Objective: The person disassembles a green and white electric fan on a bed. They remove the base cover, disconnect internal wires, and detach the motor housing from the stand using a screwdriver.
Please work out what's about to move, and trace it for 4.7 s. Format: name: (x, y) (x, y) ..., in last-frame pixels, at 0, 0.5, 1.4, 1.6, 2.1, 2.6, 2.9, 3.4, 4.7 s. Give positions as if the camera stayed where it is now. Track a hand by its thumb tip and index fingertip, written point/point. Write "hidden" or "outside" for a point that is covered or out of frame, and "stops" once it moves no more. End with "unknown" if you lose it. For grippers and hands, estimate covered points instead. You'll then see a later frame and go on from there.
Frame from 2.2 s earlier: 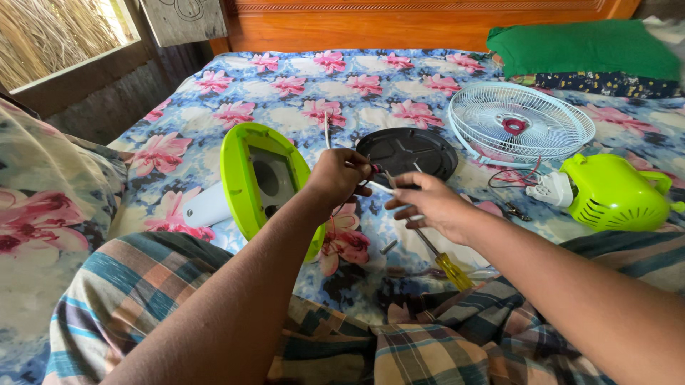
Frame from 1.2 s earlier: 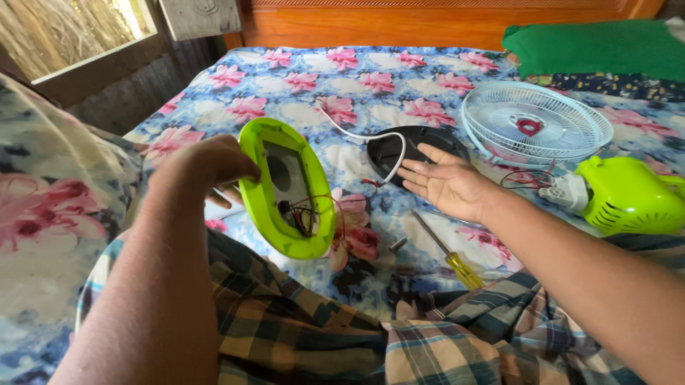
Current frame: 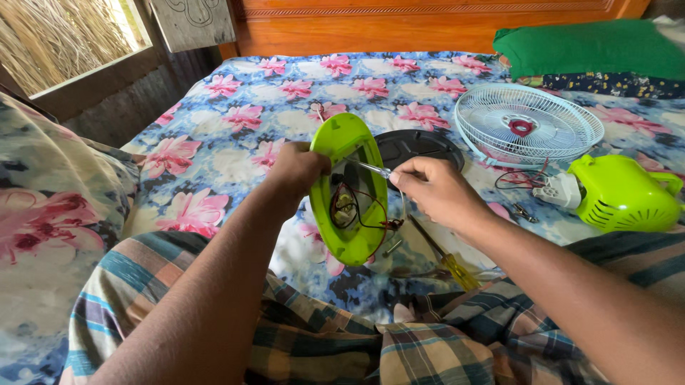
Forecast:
green fan base with white stand: (348, 189) (352, 191) (359, 191) (361, 190) (362, 190) (369, 193) (372, 194) (371, 192) (341, 181)
slim silver screwdriver: (377, 170) (375, 172) (394, 176) (403, 182) (397, 178) (402, 180) (409, 183) (425, 201) (371, 172)
left hand: (327, 165)/(329, 163) (330, 172)/(331, 168) (342, 173)/(342, 162) (344, 172)/(345, 164) (348, 172)/(347, 163) (357, 170)/(354, 165) (365, 173)/(361, 165) (364, 169)/(360, 165) (336, 163)/(329, 150)
right hand: (393, 178)/(392, 183) (396, 178)/(393, 188) (407, 187)/(403, 181) (408, 174)/(388, 190) (400, 192)/(394, 176) (408, 191)/(398, 182) (417, 175)/(394, 187) (417, 181)/(397, 197) (387, 180)/(388, 181)

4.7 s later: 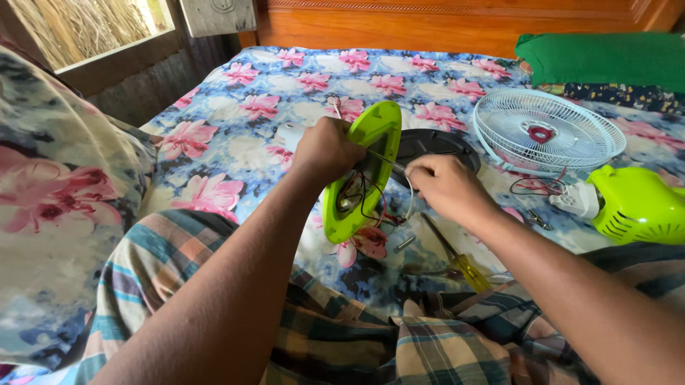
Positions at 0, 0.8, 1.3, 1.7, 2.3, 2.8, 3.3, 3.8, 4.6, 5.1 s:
green fan base with white stand: (362, 173) (365, 176) (359, 172) (367, 174) (373, 172) (363, 168) (364, 168) (344, 174) (349, 181) (352, 182)
slim silver screwdriver: (394, 166) (396, 175) (395, 169) (429, 172) (447, 243) (401, 234) (398, 233) (397, 234) (405, 163) (412, 165)
left hand: (360, 154)/(353, 141) (369, 162)/(364, 146) (372, 160)/(372, 144) (390, 172)/(385, 160) (378, 169)/(374, 110) (356, 152)/(351, 132) (358, 147)/(348, 132) (340, 99)/(314, 137) (346, 150)/(350, 146) (347, 147)/(344, 153)
right hand: (410, 175)/(410, 176) (402, 197)/(408, 188) (404, 193)/(404, 188) (405, 164)/(405, 170) (411, 225)/(410, 227) (399, 255)/(398, 256) (399, 255)/(401, 252) (402, 256)/(404, 253) (411, 176)/(403, 159) (420, 175)/(409, 163)

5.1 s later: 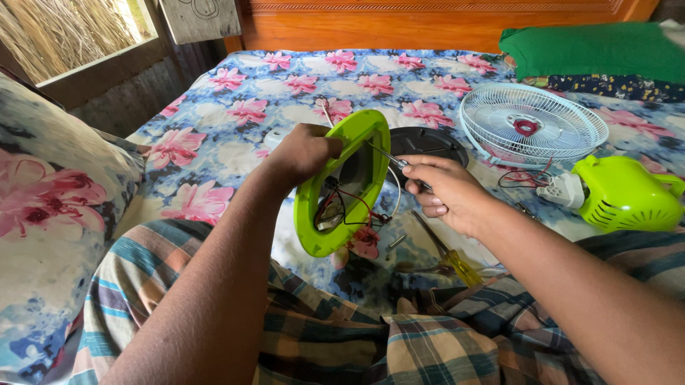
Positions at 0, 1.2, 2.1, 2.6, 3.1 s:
green fan base with white stand: (342, 183) (345, 184) (351, 184) (356, 187) (365, 190)
slim silver screwdriver: (401, 164) (410, 161) (410, 167) (407, 166) (434, 200)
left hand: (336, 148)/(333, 154) (331, 158)/(354, 138) (343, 157)/(362, 139) (357, 160)/(373, 140) (384, 162)/(391, 148)
right hand: (410, 173)/(399, 162) (408, 167)/(404, 153) (407, 178)/(418, 168) (408, 177)/(413, 182) (411, 161)/(406, 174)

